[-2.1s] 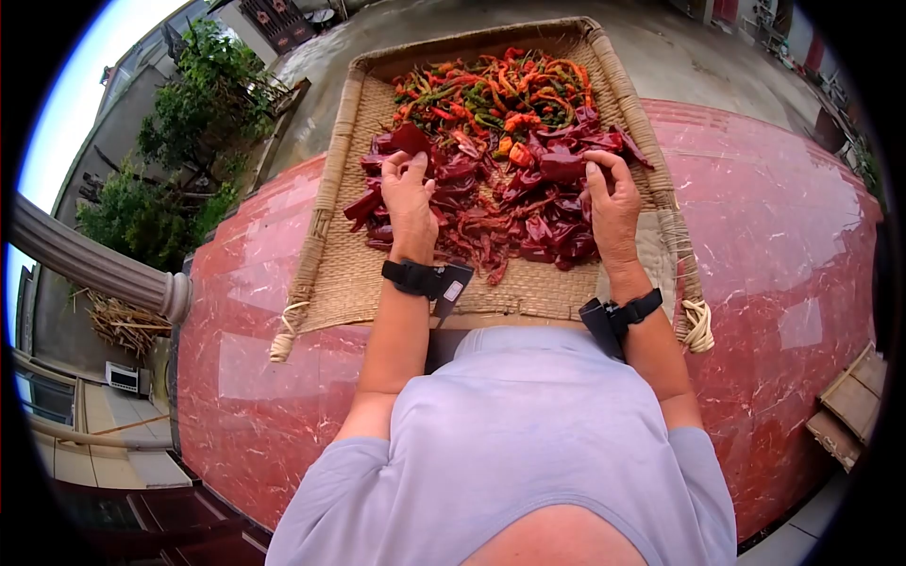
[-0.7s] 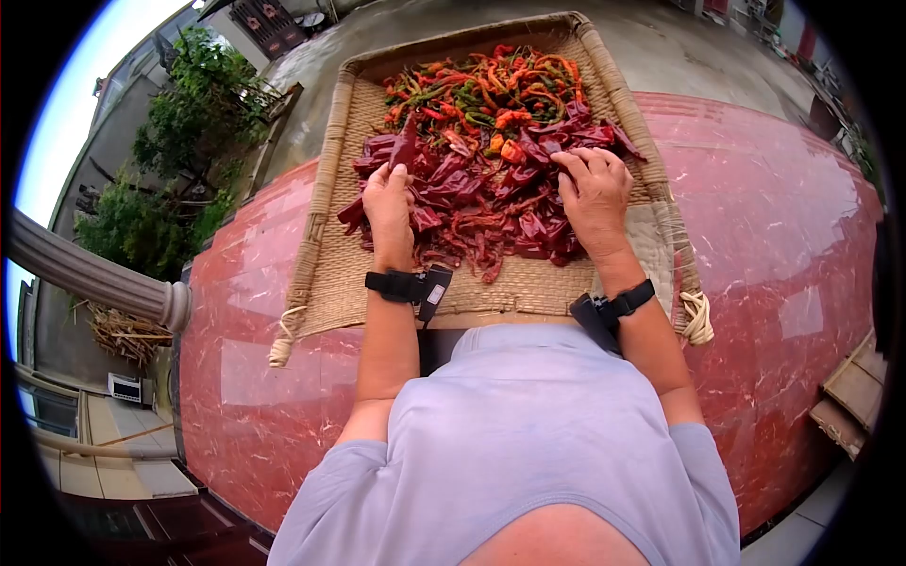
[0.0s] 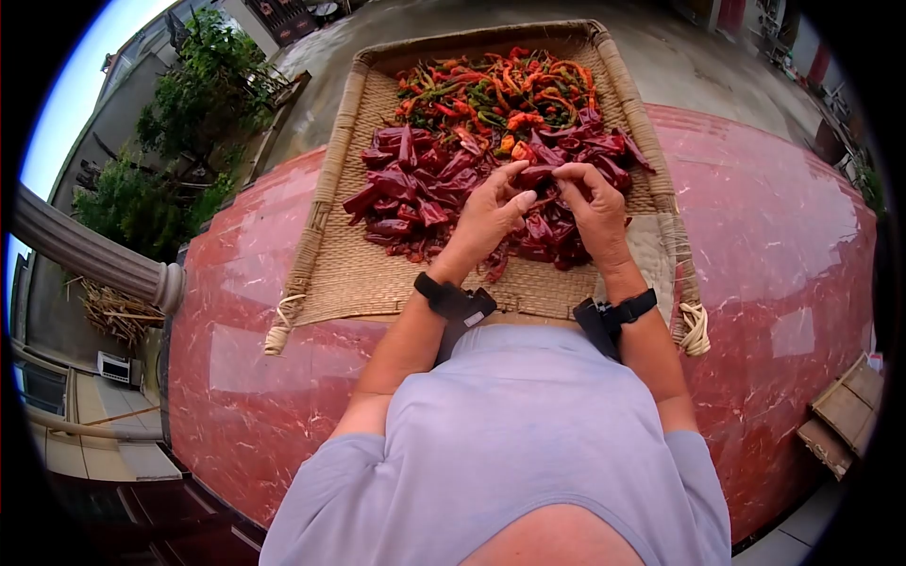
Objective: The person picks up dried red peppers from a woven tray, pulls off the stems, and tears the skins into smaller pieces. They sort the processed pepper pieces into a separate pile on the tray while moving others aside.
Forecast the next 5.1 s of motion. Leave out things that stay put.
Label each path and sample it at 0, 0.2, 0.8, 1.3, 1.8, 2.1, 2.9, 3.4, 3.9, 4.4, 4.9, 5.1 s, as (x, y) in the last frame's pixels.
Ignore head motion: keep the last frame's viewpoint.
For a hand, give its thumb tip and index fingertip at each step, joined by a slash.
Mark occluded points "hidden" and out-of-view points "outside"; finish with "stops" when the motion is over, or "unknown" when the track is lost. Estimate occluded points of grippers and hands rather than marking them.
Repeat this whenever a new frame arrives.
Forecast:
dried dark red pepper: (538, 174) (542, 179) (550, 163) (550, 163) (550, 163) (550, 163) (550, 163) (550, 163) (557, 161) (454, 123) (436, 138) (436, 138)
left hand: (532, 194)/(526, 168) (524, 194)/(525, 181) (467, 148)/(455, 127) (543, 164)/(551, 147) (479, 126)/(467, 112) (493, 159)/(494, 129) (485, 133)/(487, 133) (516, 165)/(511, 144) (522, 168)/(526, 155) (434, 137)/(434, 132) (421, 138)/(407, 123) (515, 160)/(515, 145)
right hand: (565, 180)/(560, 173) (566, 180)/(562, 171) (600, 167)/(603, 151) (598, 168)/(598, 153) (595, 170)/(598, 155) (593, 171)/(593, 156) (590, 173)/(588, 160) (590, 173)/(588, 160) (588, 172)/(590, 154) (582, 174)/(578, 161) stops

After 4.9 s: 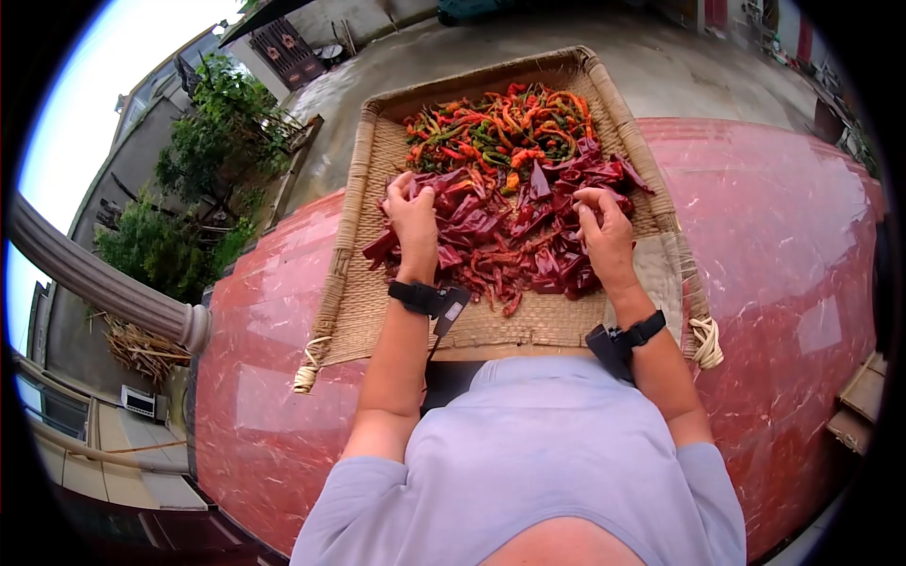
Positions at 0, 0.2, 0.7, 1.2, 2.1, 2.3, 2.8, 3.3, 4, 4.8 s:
dried dark red pepper: (538, 180) (538, 180) (533, 176) (546, 165) (502, 186) (439, 178) (430, 206) (430, 206) hidden hidden
left hand: (429, 185)/(415, 171) (519, 198)/(518, 183) (535, 199)/(535, 191) (539, 192)/(536, 176) (478, 190)/(480, 195) (426, 195)/(426, 193) (525, 230)/(523, 208) (523, 218)/(524, 217) (409, 206)/(441, 181) (510, 222)/(518, 217)
right hand: (582, 205)/(577, 193) (582, 207)/(577, 196) (581, 210)/(576, 197) (585, 199)/(587, 187) (585, 199)/(579, 194) (588, 199)/(582, 191) (568, 215)/(567, 196) (566, 217)/(564, 200) (551, 214)/(552, 190) (530, 212)/(535, 186)

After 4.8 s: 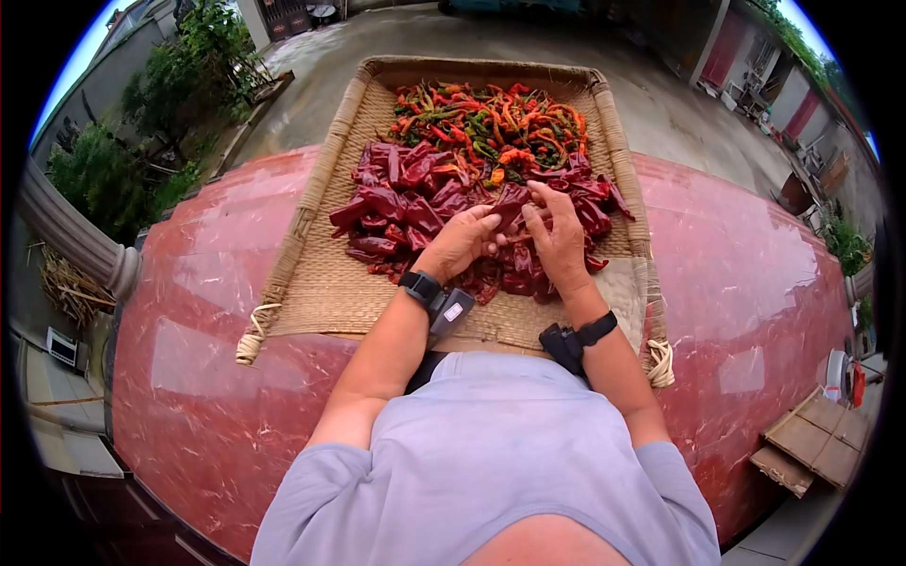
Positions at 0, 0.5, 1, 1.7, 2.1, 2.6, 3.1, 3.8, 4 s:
dried dark red pepper: (510, 207) (519, 180) hidden hidden hidden hidden hidden hidden hidden
dried dark red pepper: hidden hidden (587, 207) (535, 211) (481, 161) (414, 174) stops
dried dark red pepper: hidden hidden hidden hidden hidden hidden (550, 227) (526, 212) (464, 158)
left hand: (499, 216)/(506, 213) (478, 199)/(489, 208) (491, 210)/(515, 209) (505, 216)/(515, 211) (462, 185)/(483, 181) (479, 201)/(505, 191) (497, 216)/(513, 203) (494, 206)/(497, 212) (435, 177)/(461, 175)
right hand: (526, 211)/(537, 187) (536, 195)/(544, 187) (587, 216)/(600, 202) (533, 215)/(544, 210) (568, 203)/(571, 194) (555, 239)/(563, 226) (553, 239)/(559, 218) (561, 205)/(557, 202) (577, 203)/(569, 198)

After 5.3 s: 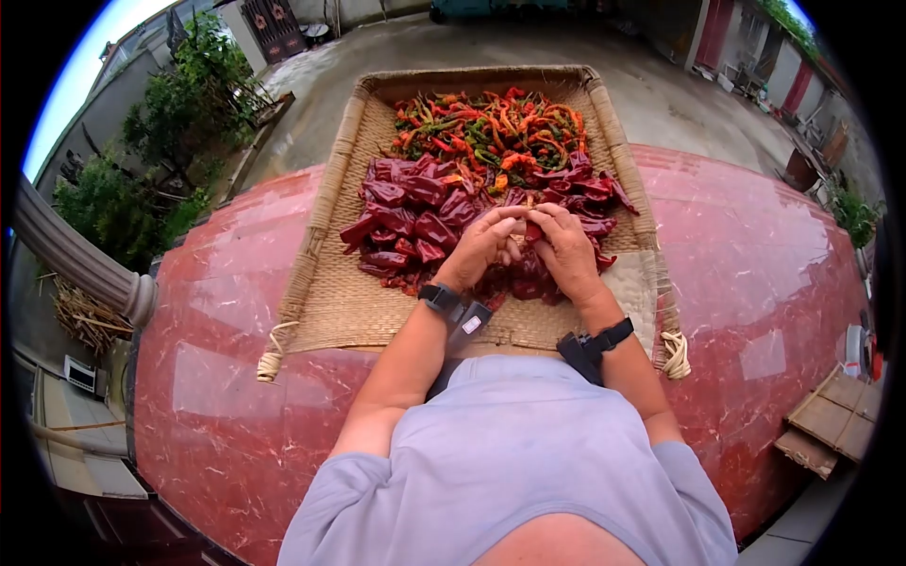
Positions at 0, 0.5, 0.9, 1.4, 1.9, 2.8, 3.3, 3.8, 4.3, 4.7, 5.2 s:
dried dark red pepper: (531, 231) (550, 213) (390, 159) hidden hidden hidden hidden hidden hidden hidden hidden
dried dark red pepper: hidden hidden hidden hidden hidden (561, 210) (516, 226) (499, 241) hidden hidden hidden
left hand: (512, 221)/(524, 211) (517, 232)/(516, 235) (446, 188)/(458, 173) (530, 229)/(518, 206) (523, 237)/(521, 233) (502, 220)/(489, 185) (519, 228)/(514, 223) (487, 203)/(480, 188) (545, 291)/(541, 275) (545, 297)/(549, 275) (530, 234)/(528, 230)
right hand: (542, 236)/(532, 213) (548, 218)/(542, 216) (558, 210)/(545, 212) (552, 214)/(542, 217) (551, 215)/(540, 220) (552, 215)/(551, 207) (540, 224)/(539, 217) (580, 205)/(570, 202) (597, 203)/(581, 200) (594, 205)/(577, 202) (547, 220)/(542, 225)

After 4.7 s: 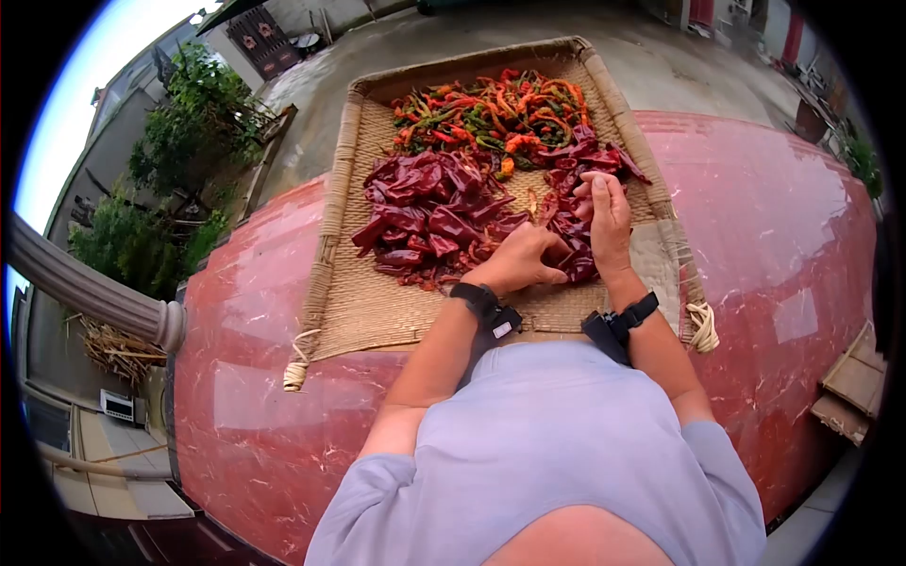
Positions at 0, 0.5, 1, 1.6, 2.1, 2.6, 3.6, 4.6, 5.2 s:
dried dark red pepper: hidden (536, 217) (434, 160) (338, 203) hidden hidden hidden hidden hidden
left hand: (562, 279)/(564, 256) (538, 216)/(536, 212) (427, 185)/(442, 163) (497, 205)/(511, 186) (485, 202)/(504, 193) (484, 205)/(501, 197) (494, 200)/(496, 201) (479, 193)/(470, 187) (543, 232)/(540, 212)
right hand: (600, 178)/(583, 177) (553, 200)/(550, 205) (545, 210)/(552, 206) (543, 253)/(539, 235) (534, 262)/(528, 240) (553, 259)/(539, 238) (563, 192)/(571, 171) (552, 204)/(551, 182) (584, 185)/(582, 168)

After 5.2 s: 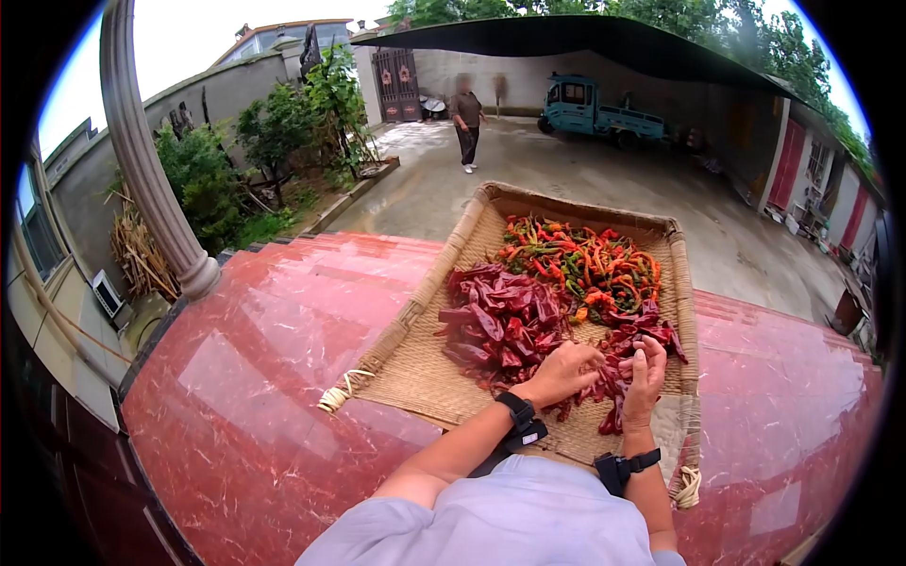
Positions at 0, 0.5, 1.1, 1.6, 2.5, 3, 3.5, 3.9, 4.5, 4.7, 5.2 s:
dried dark red pepper: hidden hidden (617, 387) (597, 358) (615, 355) (606, 355) (552, 308) hidden hidden hidden hidden
left hand: (596, 377)/(600, 361) (607, 434)/(624, 401) (606, 404)/(617, 389) (584, 350)/(584, 357) (593, 361)/(595, 351) (591, 360)/(591, 356) (548, 320)/(536, 308) (582, 346)/(579, 328) (538, 315)/(533, 308) (577, 343)/(577, 333) (587, 368)/(591, 359)
right hand: (641, 351)/(644, 337) (643, 351)/(645, 339) (637, 355)/(640, 344) (605, 362)/(609, 350) (609, 362)/(618, 355) (607, 357)/(606, 354) (608, 359)/(605, 350) (599, 366)/(594, 356) (655, 349)/(656, 338) (667, 351)/(666, 340) (671, 351)/(668, 342)

